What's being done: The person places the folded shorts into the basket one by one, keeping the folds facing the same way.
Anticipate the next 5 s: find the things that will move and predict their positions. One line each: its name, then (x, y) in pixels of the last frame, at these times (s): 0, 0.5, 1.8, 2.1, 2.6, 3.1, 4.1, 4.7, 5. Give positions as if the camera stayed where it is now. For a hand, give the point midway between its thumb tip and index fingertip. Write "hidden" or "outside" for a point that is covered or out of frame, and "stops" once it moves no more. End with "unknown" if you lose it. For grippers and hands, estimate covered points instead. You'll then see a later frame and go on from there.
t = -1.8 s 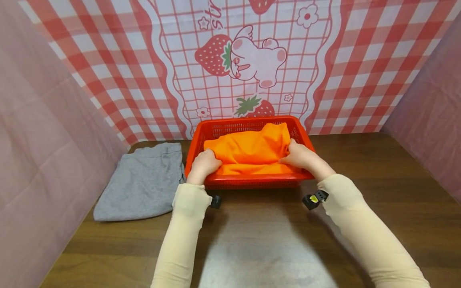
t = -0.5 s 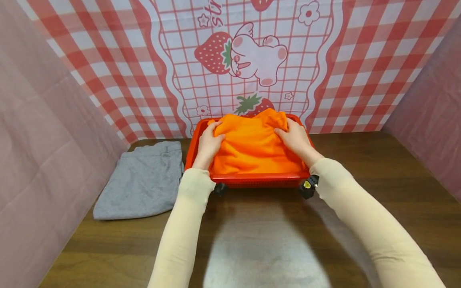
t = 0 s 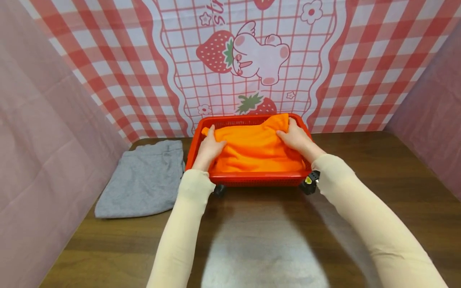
left hand: (224, 132) (224, 129) (231, 125) (228, 131) (227, 121) (241, 138) (239, 150) (236, 161) (236, 163)
right hand: (287, 124) (285, 118) (273, 118) (279, 125) (278, 117) (269, 137) (270, 151) (276, 159) (277, 160)

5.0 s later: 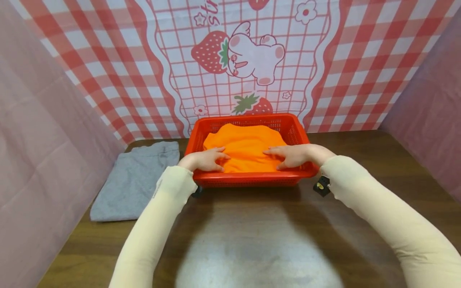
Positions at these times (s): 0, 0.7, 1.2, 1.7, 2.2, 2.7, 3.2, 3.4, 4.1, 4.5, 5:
left hand: (232, 164) (226, 164) (226, 164) (226, 166) (226, 166) (219, 168) (221, 166) (219, 163) (194, 159) (178, 163) (157, 162)
right hand: (273, 160) (278, 163) (281, 161) (283, 164) (282, 167) (282, 169) (280, 168) (276, 162) (251, 155) (239, 158) (219, 169)

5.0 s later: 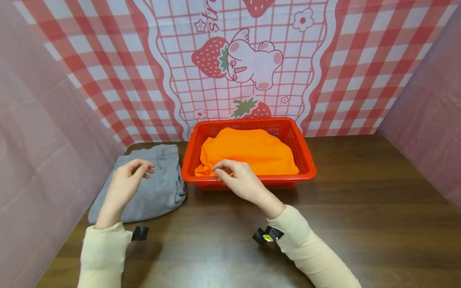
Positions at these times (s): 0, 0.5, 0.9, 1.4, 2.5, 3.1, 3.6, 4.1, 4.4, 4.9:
gray folded shorts: (142, 185) (142, 185) (142, 185) (142, 185) (144, 184) (148, 184) (151, 190) (152, 193) stops
left hand: (157, 164) (146, 165) (135, 169) (123, 180) (116, 195) (126, 191) (131, 189) (138, 189) (144, 192) (141, 189)
right hand: (218, 172) (204, 189) (192, 201) (186, 201) (187, 192) (186, 194) (185, 195) (179, 199) (184, 193) (183, 191)

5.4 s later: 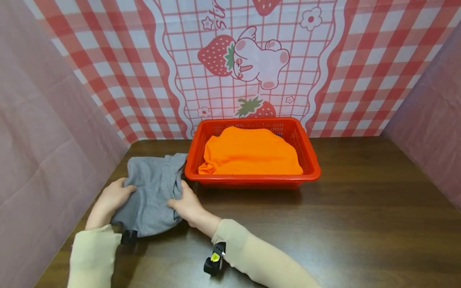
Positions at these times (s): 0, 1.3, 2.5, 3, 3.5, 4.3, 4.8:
gray folded shorts: (152, 194) (141, 183) (161, 166) (173, 158) (190, 152) (222, 140) (237, 137)
left hand: (138, 182) (122, 169) (139, 153) (155, 147) (172, 142) (204, 129) (218, 127)
right hand: (175, 191) (172, 176) (193, 158) (203, 153) (219, 147) (249, 137) (266, 134)

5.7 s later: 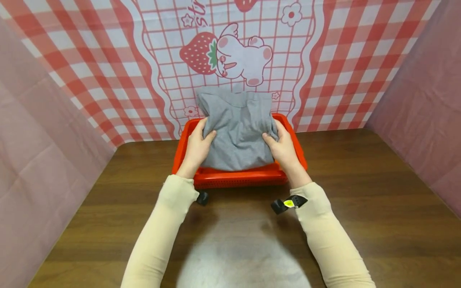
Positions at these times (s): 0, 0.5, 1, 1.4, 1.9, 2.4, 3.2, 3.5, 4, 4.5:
gray folded shorts: (237, 130) (241, 139) (239, 142) stops
left hand: (218, 124) (220, 134) (215, 137) (214, 147) (227, 145) (229, 154) (228, 153) (231, 144) (234, 132) (233, 129)
right hand: (268, 126) (273, 134) (274, 134) (275, 141) (262, 144) (263, 153) (264, 152) (267, 149) (262, 125) (258, 122)

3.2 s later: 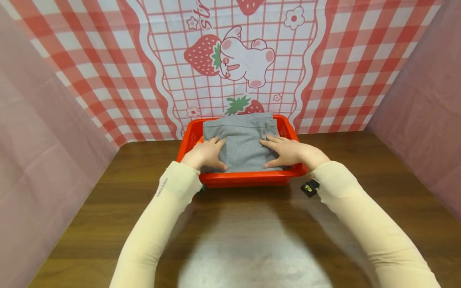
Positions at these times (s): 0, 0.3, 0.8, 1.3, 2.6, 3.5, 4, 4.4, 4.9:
left hand: (231, 153) (233, 144) (236, 132) (236, 130) (238, 138) (236, 143) (240, 144) (238, 147) (234, 161)
right hand: (266, 153) (269, 149) (264, 126) (260, 123) (262, 137) (269, 144) (265, 138) (269, 148) (276, 151)

